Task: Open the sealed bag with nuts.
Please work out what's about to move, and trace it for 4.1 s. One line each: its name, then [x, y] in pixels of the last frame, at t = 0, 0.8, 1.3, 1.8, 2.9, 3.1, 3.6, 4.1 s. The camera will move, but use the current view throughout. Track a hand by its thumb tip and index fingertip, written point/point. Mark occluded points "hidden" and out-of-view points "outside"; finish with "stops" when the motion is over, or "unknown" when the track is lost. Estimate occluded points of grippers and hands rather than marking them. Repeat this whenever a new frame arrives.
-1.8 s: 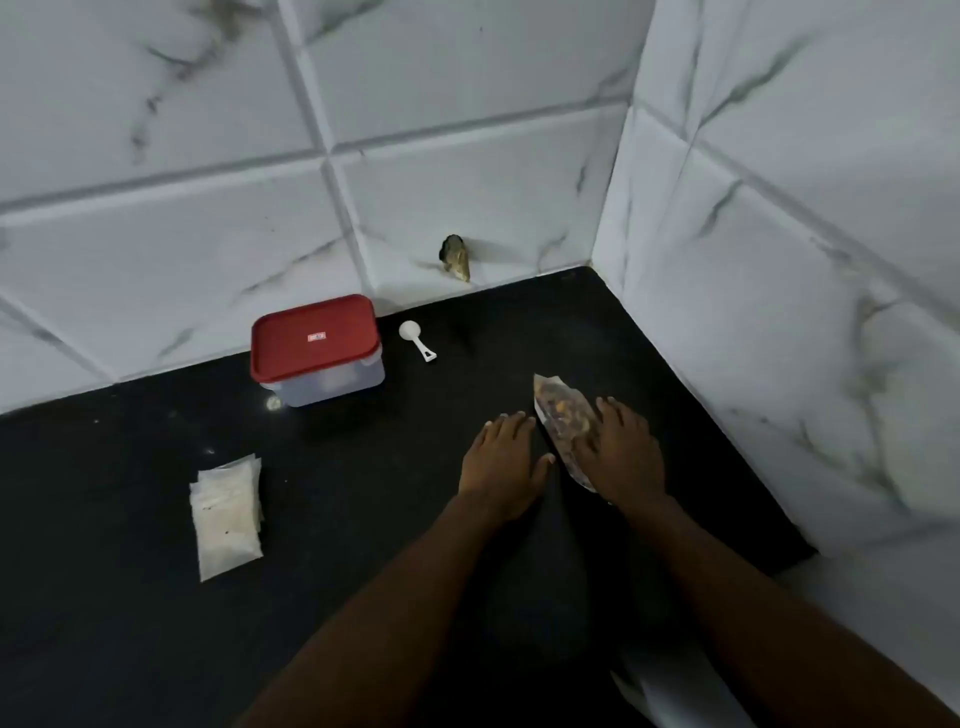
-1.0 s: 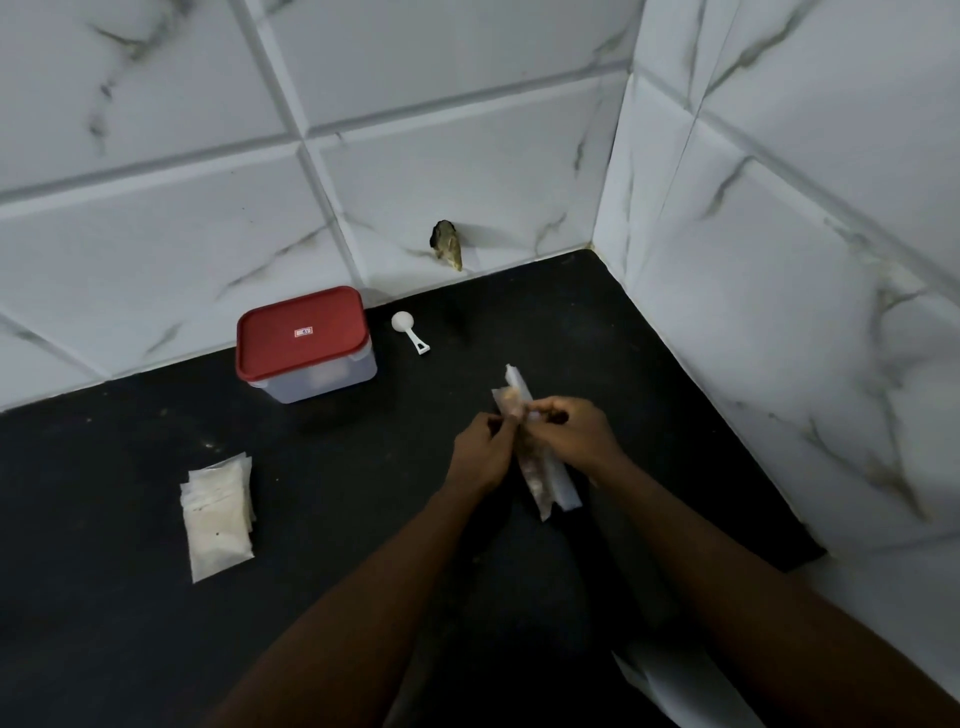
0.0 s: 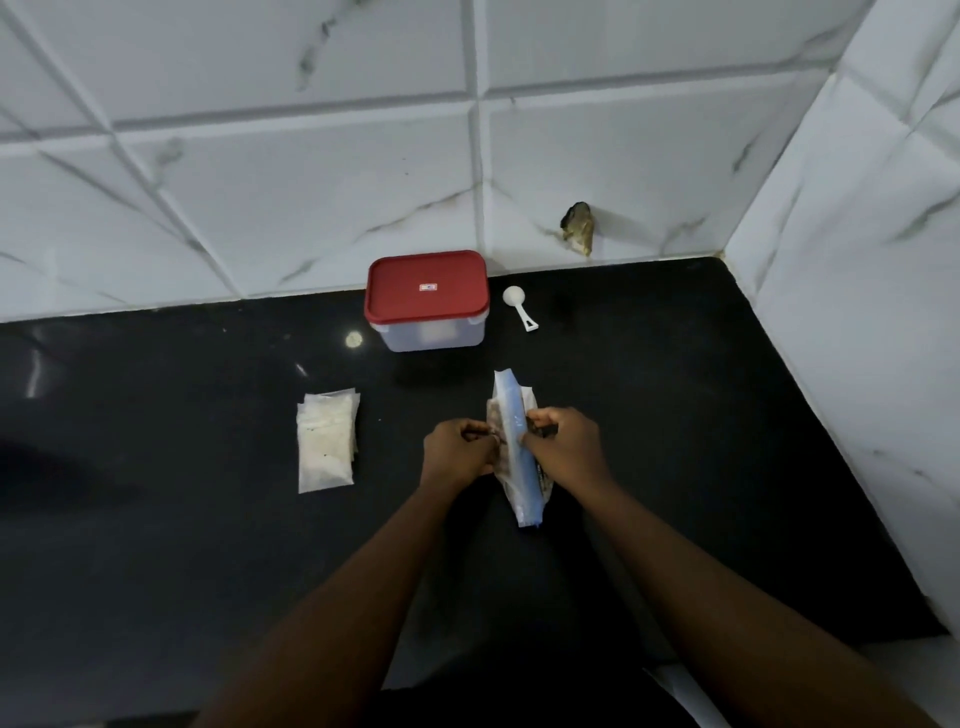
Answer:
blue-zip bag of nuts: [518, 449] [471, 459] [471, 449] [475, 442] [484, 426] [487, 428] [482, 433] [493, 446]
left hand: [487, 443]/[493, 436] [445, 420]/[452, 417] [435, 397]/[455, 405] [459, 388]/[467, 389] [431, 384]/[434, 383] [408, 389]/[407, 385] [430, 409]/[438, 417] [432, 409]/[453, 405]
right hand: [523, 436]/[528, 413] [468, 431]/[462, 418] [456, 415]/[450, 413] [464, 398]/[479, 366] [533, 376]/[538, 355] [559, 369]/[564, 349] [522, 390]/[514, 398] [555, 414]/[532, 408]

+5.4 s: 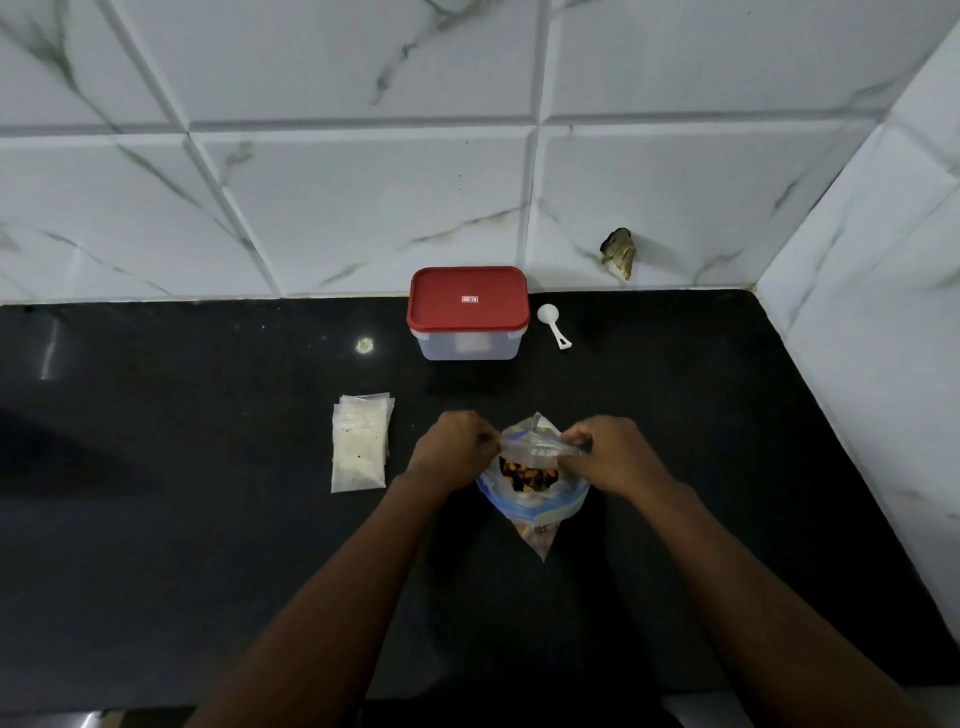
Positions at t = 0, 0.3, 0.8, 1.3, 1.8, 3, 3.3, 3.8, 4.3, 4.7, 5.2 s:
blue-zip bag of nuts: [534, 480] [537, 474] [542, 462] [539, 458] [543, 448] [546, 462] [542, 469] [541, 469] [545, 449] [550, 462] [551, 469]
left hand: [501, 443]/[499, 440] [498, 423]/[506, 430] [507, 426]/[500, 429] [492, 452]/[494, 454] [486, 442]/[509, 433] [508, 418]/[522, 423] [501, 412]/[514, 429] [510, 472]/[506, 474] [494, 455]/[508, 453] [505, 465]/[521, 457] [524, 436]/[503, 423]
right hand: [558, 462]/[557, 445] [568, 425]/[565, 429] [570, 414]/[570, 424] [582, 444]/[581, 448] [595, 452]/[574, 448] [567, 419]/[560, 435] [572, 414]/[569, 437] [574, 462]/[575, 470] [597, 460]/[582, 454] [588, 472]/[562, 458] [594, 429]/[594, 433]

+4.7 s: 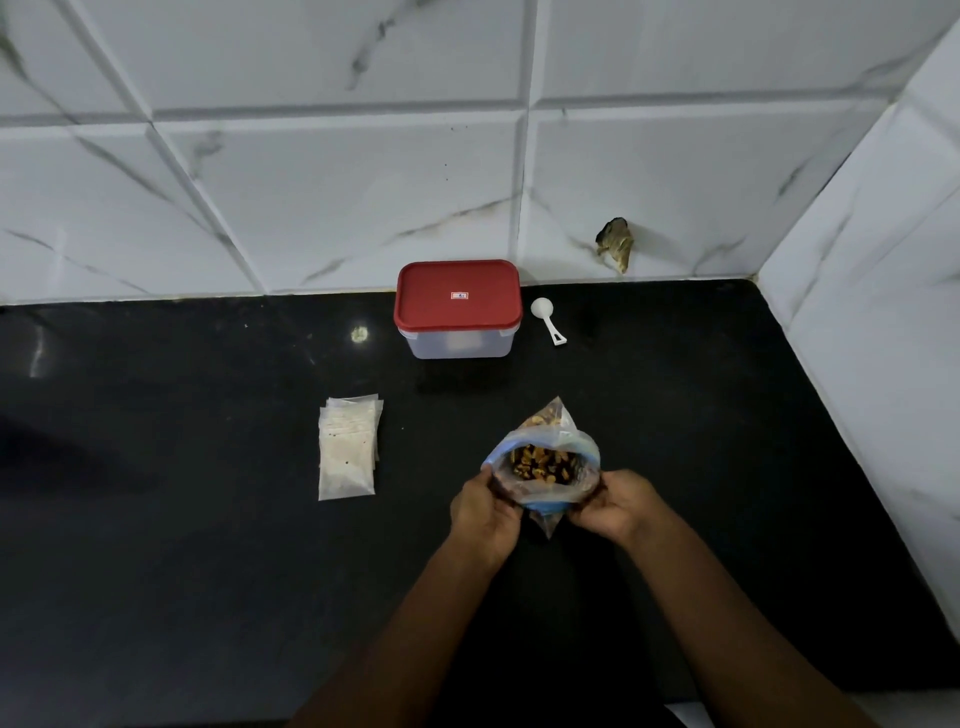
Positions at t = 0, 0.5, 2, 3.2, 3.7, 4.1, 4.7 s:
blue-zip bag of nuts: [545, 465] [546, 474] [548, 463] [634, 456] [674, 443] stops
left hand: [498, 469]/[515, 461] [517, 440]/[496, 426] [512, 455]/[515, 456] [566, 414]/[610, 433] [615, 400]/[651, 419] [618, 402]/[655, 419] [637, 420]/[627, 407]
right hand: [583, 476]/[557, 462] [589, 432]/[590, 436] [578, 443]/[571, 448] [713, 418]/[658, 435] [753, 404]/[692, 422] [744, 403]/[694, 425] [710, 410]/[710, 390]

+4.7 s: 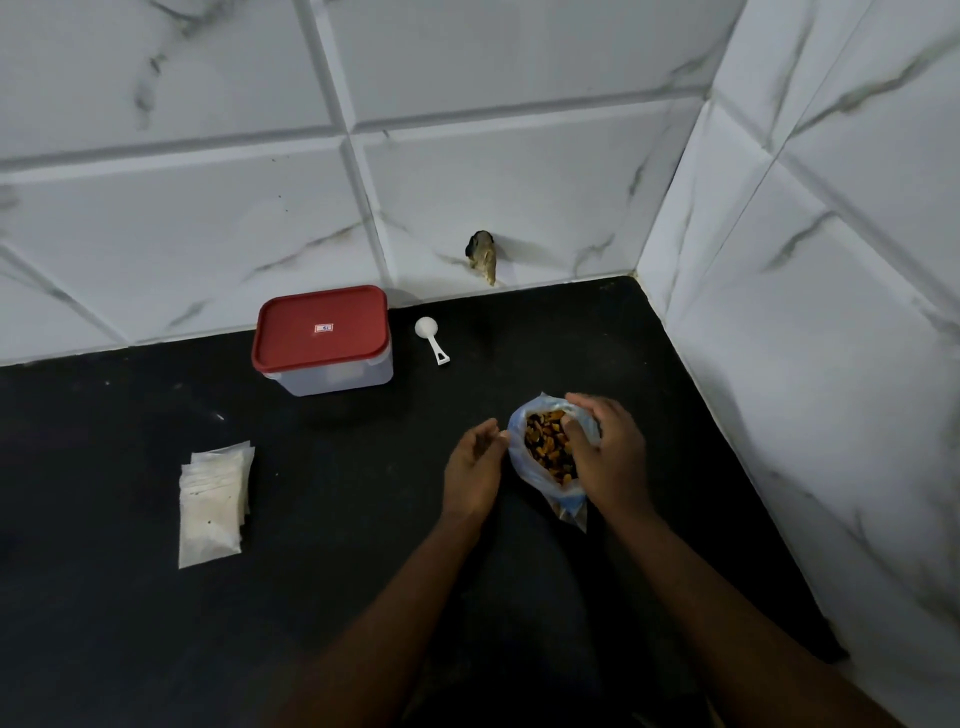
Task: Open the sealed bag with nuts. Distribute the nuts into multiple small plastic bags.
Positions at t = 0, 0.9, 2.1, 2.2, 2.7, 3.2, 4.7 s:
blue-zip bag of nuts: [554, 453] [574, 445] stops
small clear plastic bag: [211, 513] [211, 513] [221, 496] [232, 485] [319, 474] [405, 458] [438, 460]
left hand: [505, 437]/[499, 423] [323, 484]/[310, 457] [242, 519]/[180, 479] [251, 511]/[190, 467] [339, 507]/[300, 437] [405, 479]/[384, 432] [412, 459]/[412, 459]
right hand: [571, 419]/[571, 398] [362, 474]/[360, 439] [237, 464]/[244, 453] [242, 454]/[241, 450] [320, 465]/[323, 453] [409, 457]/[416, 435] [454, 452]/[462, 428]

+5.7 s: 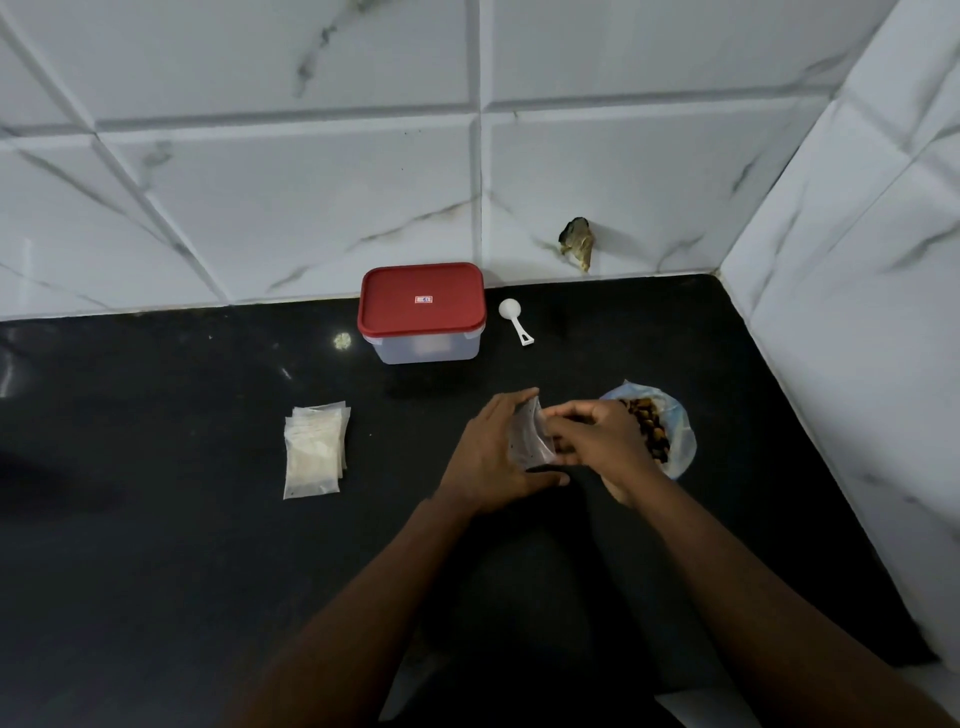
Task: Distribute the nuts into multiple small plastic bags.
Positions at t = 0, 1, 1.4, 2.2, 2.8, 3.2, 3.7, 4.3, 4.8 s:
small clear plastic bag: [531, 435] [524, 438] [516, 418] [510, 381] [521, 387] [556, 412] [604, 444] [602, 458] [603, 455]
white plastic measuring spoon: [514, 320] [514, 320] [514, 320] [516, 318] [541, 323] [620, 357] [677, 418] [670, 431] [659, 439]
left hand: [567, 476]/[534, 389] [557, 455]/[534, 400] [535, 425]/[516, 382] [526, 385]/[509, 347] [538, 396]/[520, 353] [576, 426]/[559, 373] [617, 465]/[608, 413] [616, 481]/[613, 432] [615, 475]/[610, 426]
right hand: [542, 420]/[540, 416] [544, 424]/[545, 417] [542, 379]/[540, 374] [515, 341]/[534, 328] [557, 331]/[557, 335] [639, 367]/[641, 366] [691, 432]/[698, 431] [685, 442]/[687, 444] [671, 448]/[672, 452]

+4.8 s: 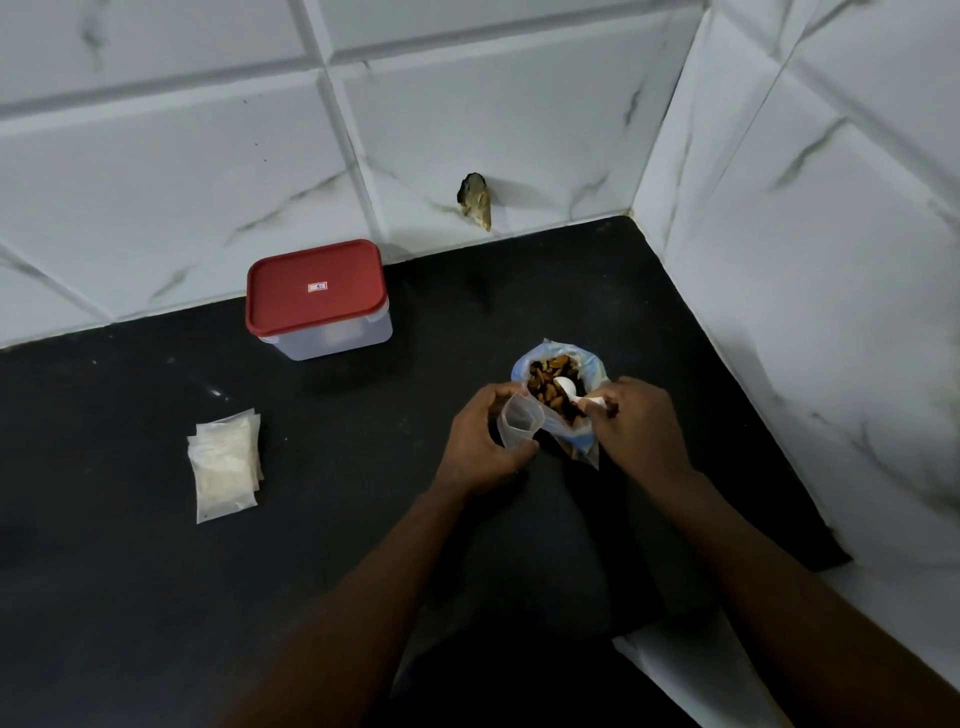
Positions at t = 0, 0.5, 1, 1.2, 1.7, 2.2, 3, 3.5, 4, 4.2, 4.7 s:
small clear plastic bag: [519, 422] [523, 424] [515, 419] [511, 418] [506, 417] [501, 414] [500, 416] [499, 417] [500, 413] stops
white plastic measuring spoon: [576, 395] [563, 398] [557, 397] [555, 393] [549, 386] [555, 382] [525, 402] [521, 406] [552, 380] [565, 373] [546, 387]
spoonful of nuts: hidden hidden [546, 397] [541, 394] [537, 386] [543, 381] [511, 404] [505, 412] [499, 420] [492, 414] [495, 404]
left hand: [533, 440]/[523, 391] [538, 435]/[526, 391] [534, 429]/[519, 386] [533, 426]/[515, 384] [514, 424]/[511, 392] [509, 421]/[504, 385] [521, 430]/[508, 380] [517, 431]/[511, 383] [510, 432]/[502, 386] stops
right hand: [586, 403]/[588, 406] [573, 403]/[570, 407] [579, 398]/[579, 411] [573, 395]/[571, 396] [569, 390]/[568, 400] [582, 389]/[575, 397] [558, 407]/[552, 408] [558, 434]/[547, 411] [580, 400]/[579, 391] [583, 391]/[582, 381] [555, 400]/[553, 397]

